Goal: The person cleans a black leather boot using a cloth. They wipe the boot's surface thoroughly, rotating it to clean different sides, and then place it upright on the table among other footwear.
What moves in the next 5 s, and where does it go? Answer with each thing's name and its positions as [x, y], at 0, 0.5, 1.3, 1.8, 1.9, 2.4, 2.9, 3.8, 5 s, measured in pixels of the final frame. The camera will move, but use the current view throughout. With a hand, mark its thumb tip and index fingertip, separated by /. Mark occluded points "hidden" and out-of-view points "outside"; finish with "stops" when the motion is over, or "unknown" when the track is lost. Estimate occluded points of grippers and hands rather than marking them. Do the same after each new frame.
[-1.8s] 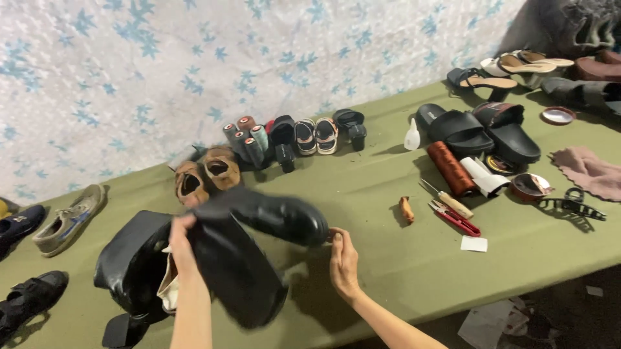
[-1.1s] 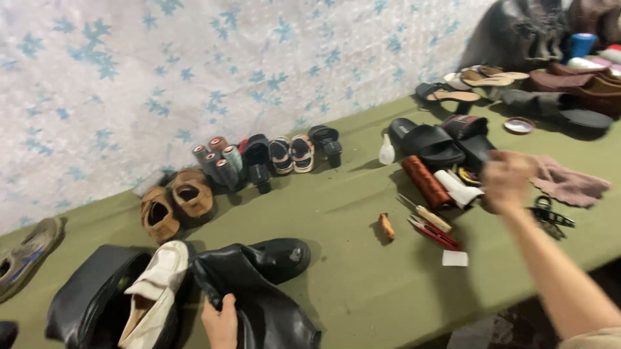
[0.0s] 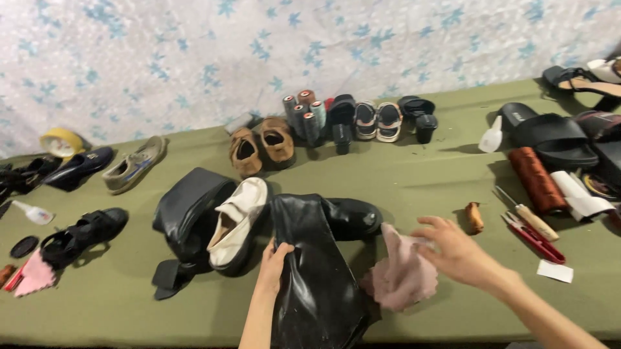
tall black leather boot: [312, 262] [303, 265] [303, 271] [324, 274] [325, 274] [342, 233] [343, 190] [374, 219] [373, 220]
dusty pink cleaning cloth: [401, 274] [389, 271] [374, 273] [374, 269] [374, 269] [434, 313] [467, 310] [384, 198] [443, 215]
left hand: [289, 245]/[293, 246] [285, 275]/[279, 264] [277, 230]/[260, 229] [279, 230]/[297, 248] [291, 240]/[302, 252] [284, 213]/[289, 206] [265, 173]/[270, 168] [325, 226]/[293, 223] [312, 216]/[297, 206]
right hand: [419, 247]/[412, 237] [405, 242]/[389, 232] [369, 236]/[368, 214] [374, 225]/[378, 209] [378, 224]/[378, 211] [409, 250]/[379, 258] [436, 266]/[446, 255] [376, 175]/[388, 162] [455, 198]/[448, 173]

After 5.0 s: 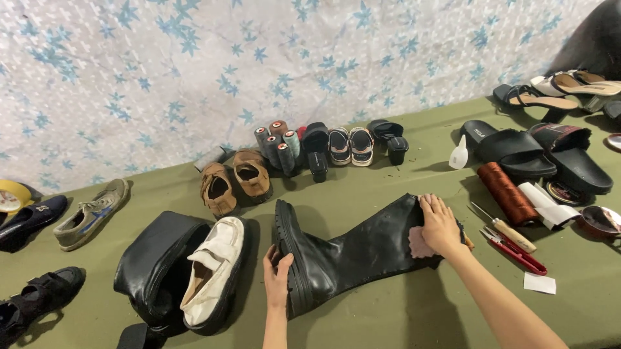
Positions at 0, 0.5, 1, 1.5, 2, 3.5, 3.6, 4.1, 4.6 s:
tall black leather boot: [354, 254] [370, 251] [354, 257] [359, 255] [356, 255] [371, 253] [364, 255] [367, 250] [358, 258]
dusty pink cleaning cloth: [422, 240] [342, 299] [434, 242] [489, 324] [481, 305] [319, 291] [315, 303] [352, 289] [430, 247]
right hand: [432, 221]/[421, 196] [329, 261]/[326, 234] [437, 225]/[435, 198] [453, 270]/[452, 269] [452, 264]/[438, 252] [313, 246]/[311, 235] [300, 268]/[296, 244] [356, 262]/[338, 240] [429, 240]/[424, 205]

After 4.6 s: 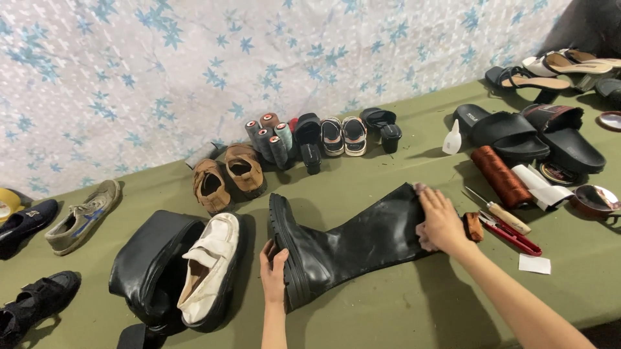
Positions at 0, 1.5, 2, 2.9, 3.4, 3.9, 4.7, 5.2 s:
dusty pink cleaning cloth: [426, 231] [337, 296] [339, 288] [417, 236] [359, 265] [337, 299] [377, 257] [370, 266]
right hand: [424, 223]/[418, 189] [338, 263]/[318, 239] [346, 256]/[322, 230] [418, 222]/[407, 195] [370, 240]/[348, 211] [335, 263]/[315, 243] [389, 239]/[367, 220] [367, 252]/[352, 226]

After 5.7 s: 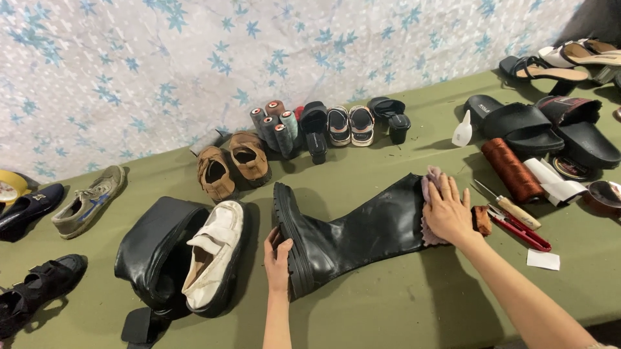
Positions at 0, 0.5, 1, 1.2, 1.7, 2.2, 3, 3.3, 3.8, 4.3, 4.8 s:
dusty pink cleaning cloth: [434, 211] [388, 234] [323, 287] [313, 294] [312, 257] [335, 271] [419, 211] [411, 214] [332, 276] [311, 285] [349, 271]
right hand: [425, 203]/[429, 181] [381, 223]/[384, 195] [315, 254]/[312, 230] [302, 257]/[298, 231] [295, 223]/[300, 208] [318, 239]/[317, 223] [430, 208]/[414, 179] [423, 218]/[417, 186] [331, 250]/[325, 229] [315, 267]/[305, 238] [360, 254]/[344, 228]

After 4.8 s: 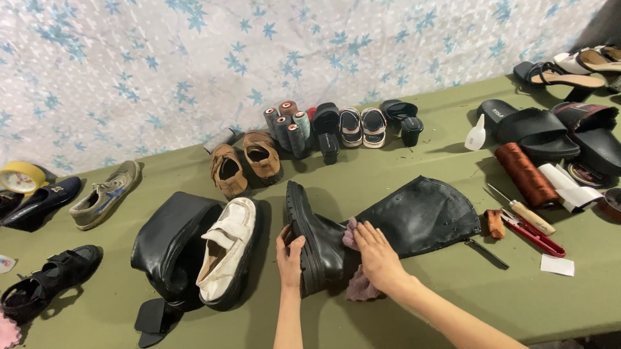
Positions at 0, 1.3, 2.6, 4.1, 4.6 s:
dusty pink cleaning cloth: [359, 271] [411, 241] [357, 262] [451, 240] [432, 243]
right hand: [370, 255]/[355, 229] [392, 225]/[384, 205] [365, 251]/[337, 228] [459, 232]/[442, 206] [443, 229]/[420, 201]

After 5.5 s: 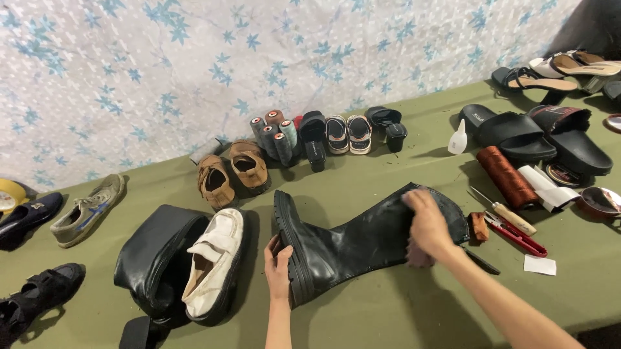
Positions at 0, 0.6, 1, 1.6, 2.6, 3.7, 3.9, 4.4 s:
dusty pink cleaning cloth: [417, 238] [351, 295] [362, 274] [454, 240] [441, 209] [395, 259] [376, 271] [336, 263]
right hand: [425, 223]/[407, 196] [351, 275]/[328, 247] [368, 259]/[345, 238] [446, 225]/[443, 205] [401, 215]/[411, 197] [350, 269]/[347, 245] [330, 280]/[327, 255] [296, 266]/[293, 241]

